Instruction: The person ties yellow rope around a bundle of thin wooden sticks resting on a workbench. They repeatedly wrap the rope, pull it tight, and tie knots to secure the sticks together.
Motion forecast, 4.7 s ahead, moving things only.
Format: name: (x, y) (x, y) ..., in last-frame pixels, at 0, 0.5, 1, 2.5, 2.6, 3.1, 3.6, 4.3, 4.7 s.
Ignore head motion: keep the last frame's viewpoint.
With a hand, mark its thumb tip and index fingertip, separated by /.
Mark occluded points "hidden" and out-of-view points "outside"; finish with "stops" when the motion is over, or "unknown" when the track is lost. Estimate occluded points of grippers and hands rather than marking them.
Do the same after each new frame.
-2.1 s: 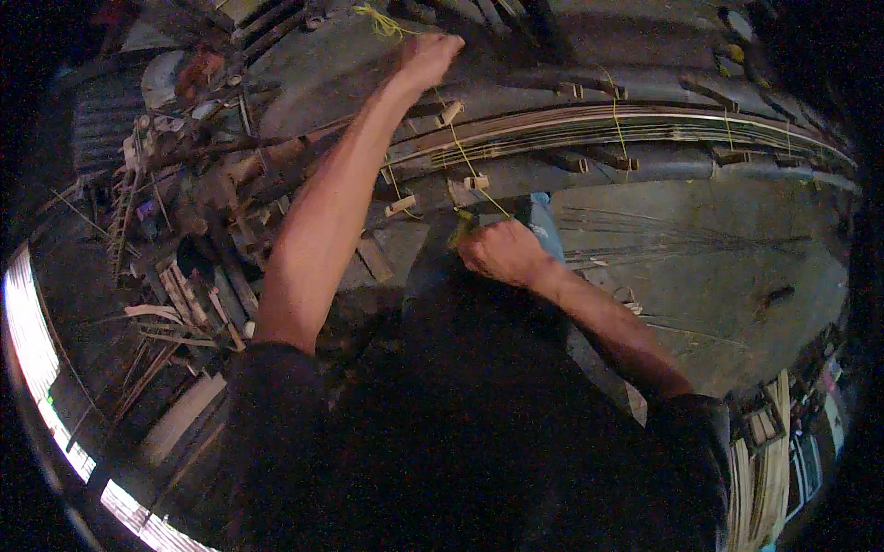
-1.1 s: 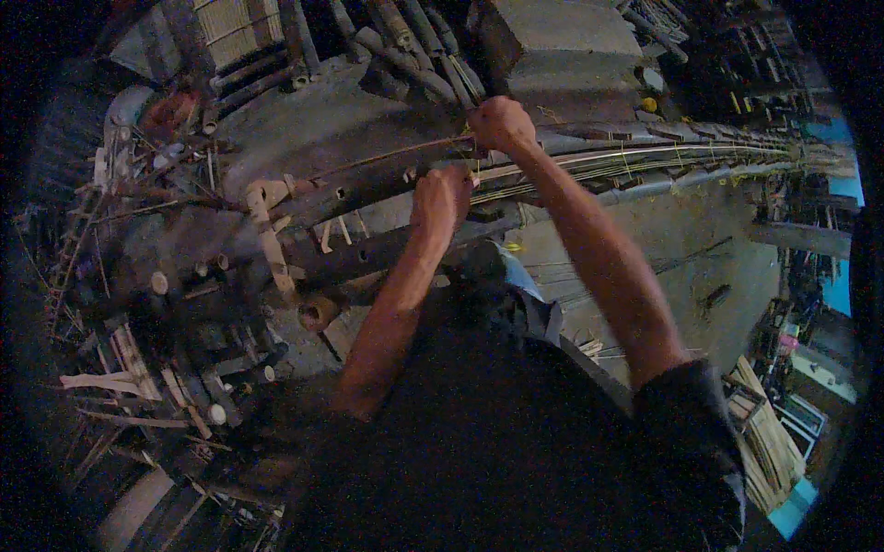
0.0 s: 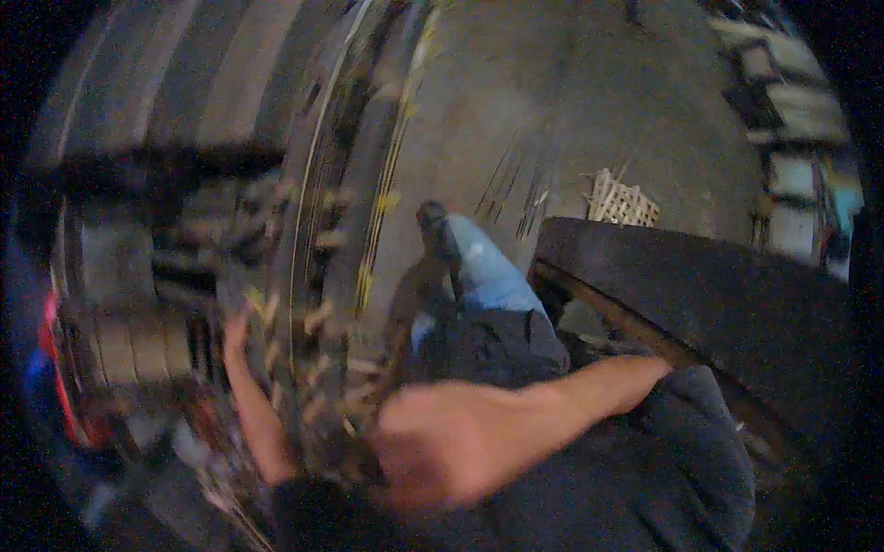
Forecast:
thin bamboo stick: hidden (568, 112) (562, 108) outside outside outside outside outside outside
left hand: (233, 284)/(227, 281) (390, 54)/(376, 42) (499, 67)/(489, 64) (340, 169)/(333, 161) (328, 207)/(322, 199) (247, 260)/(241, 260) outside outside outside
right hand: (420, 439)/(404, 427) (521, 176)/(520, 180) (563, 133)/(566, 137) (498, 134)/(504, 132) (522, 183)/(528, 184) (545, 223)/(549, 228) (542, 33)/(541, 34) (604, 36)/(606, 43) outside

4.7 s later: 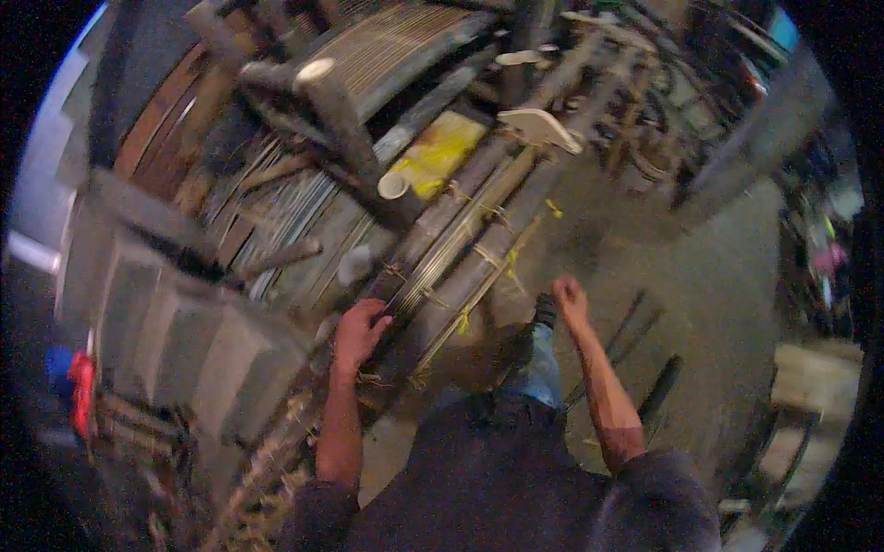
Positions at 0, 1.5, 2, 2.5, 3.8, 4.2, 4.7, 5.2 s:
thin bamboo stick: (401, 301) (464, 255) (466, 246) (396, 349) (343, 410) stops
yellow rope: hidden hidden hidden hidden (533, 149) (533, 149) (517, 142) (543, 147)
yellow rope: hidden (479, 204) (479, 204) (479, 204) (479, 199) (455, 213) stops
yellow rope: hidden hidden hidden hidden hidden hidden (430, 226) (429, 256)
left hand: (384, 322)/(380, 310) (445, 231)/(442, 253) (451, 235)/(444, 245) (470, 234)/(464, 233) (437, 173)/(440, 183) (474, 161)/(465, 166) (532, 169)/(526, 160) (499, 114)/(505, 121)
right hand: (554, 293)/(554, 292) (516, 109)/(513, 125) (524, 86)/(523, 116) (573, 295)/(565, 280) (522, 307)/(517, 304) (588, 219)/(585, 206) (481, 136)/(470, 138) (568, 239)/(554, 239)

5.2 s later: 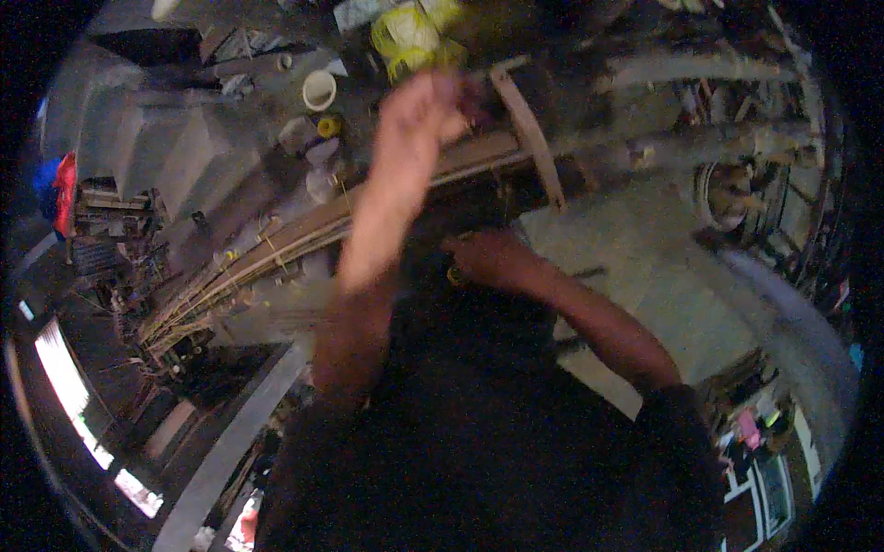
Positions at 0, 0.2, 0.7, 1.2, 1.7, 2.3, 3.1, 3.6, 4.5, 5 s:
yellow rope: (490, 179) (482, 157) (420, 184) (420, 184) (420, 184) hidden hidden hidden hidden hidden
yellow rope: (268, 264) (270, 267) (275, 274) (263, 242) (273, 273) (271, 263) stops
yellow rope: hidden hidden hidden (233, 272) (233, 272) (239, 287) (233, 292) (226, 287) stops
left hand: (458, 80)/(475, 85) (447, 39)/(446, 40) (244, 177)/(250, 163) (292, 246)/(295, 242) (251, 196)/(265, 194) (210, 239)/(214, 223) (229, 276)/(238, 273) (206, 210)/(217, 206) (190, 303)/(193, 296) (167, 272)/(176, 263)
right hand: (470, 264)/(458, 249) (494, 262)/(473, 242) (328, 314)/(329, 296) (243, 205)/(257, 184) (323, 313)/(314, 302) (282, 322)/(275, 307) (272, 321)/(269, 314) (257, 289)/(246, 282) (262, 275)/(259, 265) (256, 333)/(258, 320)

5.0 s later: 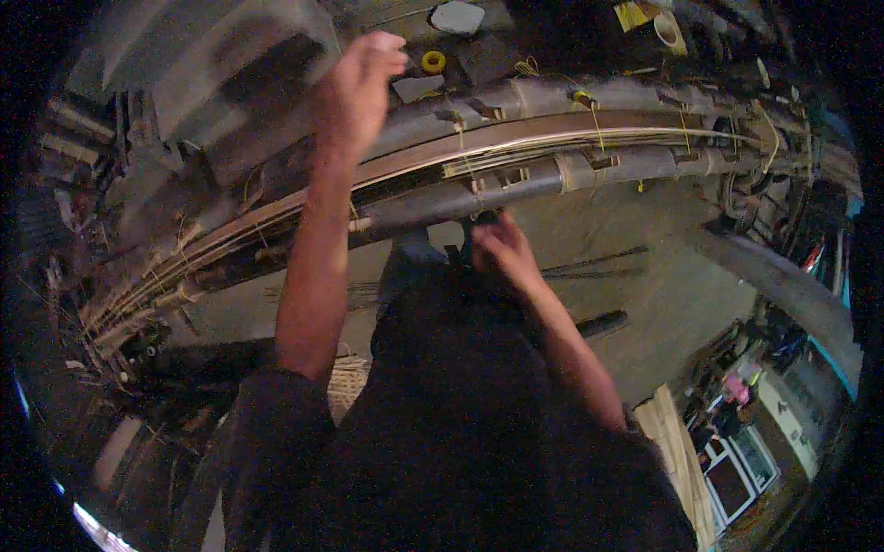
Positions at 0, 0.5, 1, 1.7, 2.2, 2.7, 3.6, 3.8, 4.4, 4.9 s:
yellow rope: (464, 155) (480, 121) (463, 176) (337, 191) stops
yellow rope: (302, 221) (302, 221) (302, 221) (302, 221) (304, 192) (305, 178) (245, 230) (245, 230) (228, 161) (273, 231)
left hand: (397, 50)/(400, 57) (470, 144)/(461, 142) (471, 68)/(465, 87) (261, 121)/(278, 118) (280, 189)/(289, 180) (365, 173)/(363, 172) (260, 107)/(269, 100) (218, 192)/(243, 173) (277, 207)/(276, 203) (277, 115)/(281, 133)
right hand: (487, 250)/(483, 229) (432, 70)/(437, 54) (433, 261)/(421, 249) (449, 191)/(456, 183) (400, 255)/(400, 246) (305, 103)/(319, 88) (378, 314)/(366, 301) (301, 283)/(296, 277) (224, 191)/(228, 177) (290, 295)/(281, 284)

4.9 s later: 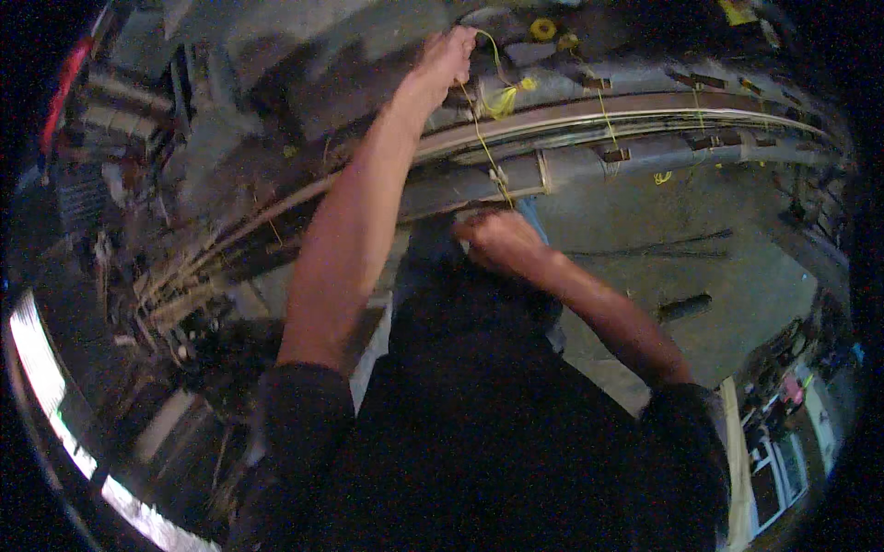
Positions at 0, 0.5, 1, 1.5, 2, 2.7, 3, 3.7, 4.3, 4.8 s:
yellow rope: (332, 184) (332, 184) (315, 162) (354, 196) (332, 202) (294, 212) stops
left hand: (468, 31)/(467, 53) (275, 127)/(287, 114) (346, 169)/(344, 166) (305, 152)/(321, 158) (266, 94)/(283, 87) (131, 325)/(146, 288) (130, 324)/(151, 287) (136, 292)/(164, 262) (135, 288)/(161, 257) (140, 266)/(157, 233)
right hand: (469, 245)/(455, 232) (403, 268)/(405, 258) (252, 158)/(258, 135) (352, 262)/(354, 252) (440, 149)/(434, 141) (188, 353)/(179, 340) (188, 358)/(181, 347) (193, 343)/(201, 328) (190, 342)/(181, 316) (239, 313)/(239, 279)

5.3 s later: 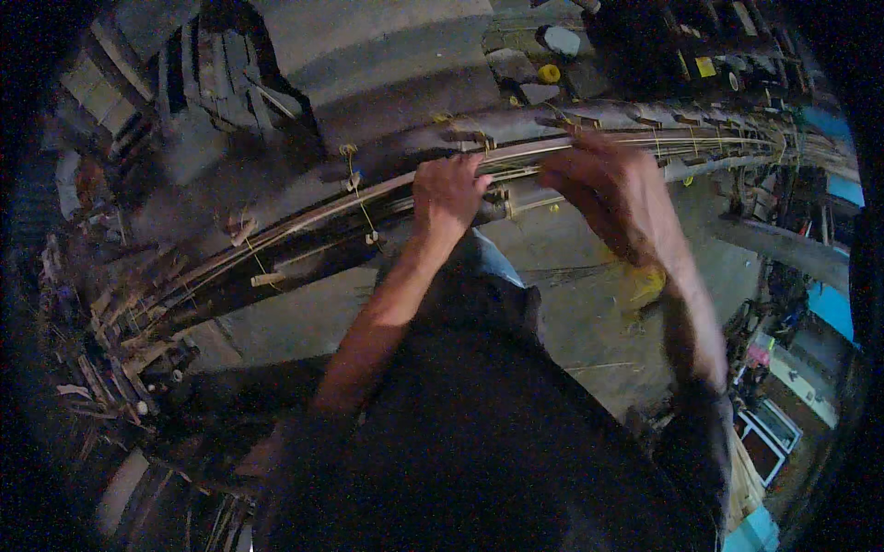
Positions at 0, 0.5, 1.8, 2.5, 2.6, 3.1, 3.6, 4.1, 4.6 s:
yellow rope: (490, 172) (458, 188) hidden (519, 170) (519, 170) (519, 170) hidden hidden hidden
yellow rope: (363, 210) (363, 210) (354, 172) (365, 200) (377, 206) (314, 238) (275, 219) (260, 262) (208, 287)
left hand: (475, 179)/(473, 162) (473, 169)/(462, 171) (365, 206)/(365, 197) (346, 112)/(341, 131) (309, 116)/(309, 122) (230, 237)/(237, 222) (266, 235)/(264, 232) (233, 181)/(241, 199) (155, 278)/(178, 265)
right hand: (520, 194)/(523, 186) (492, 184)/(474, 177) (326, 125)/(322, 114) (482, 146)/(478, 141) (482, 140)/(487, 138) (297, 312)/(305, 304) (230, 169)/(245, 166) (318, 263)/(305, 251) (242, 333)/(247, 319)

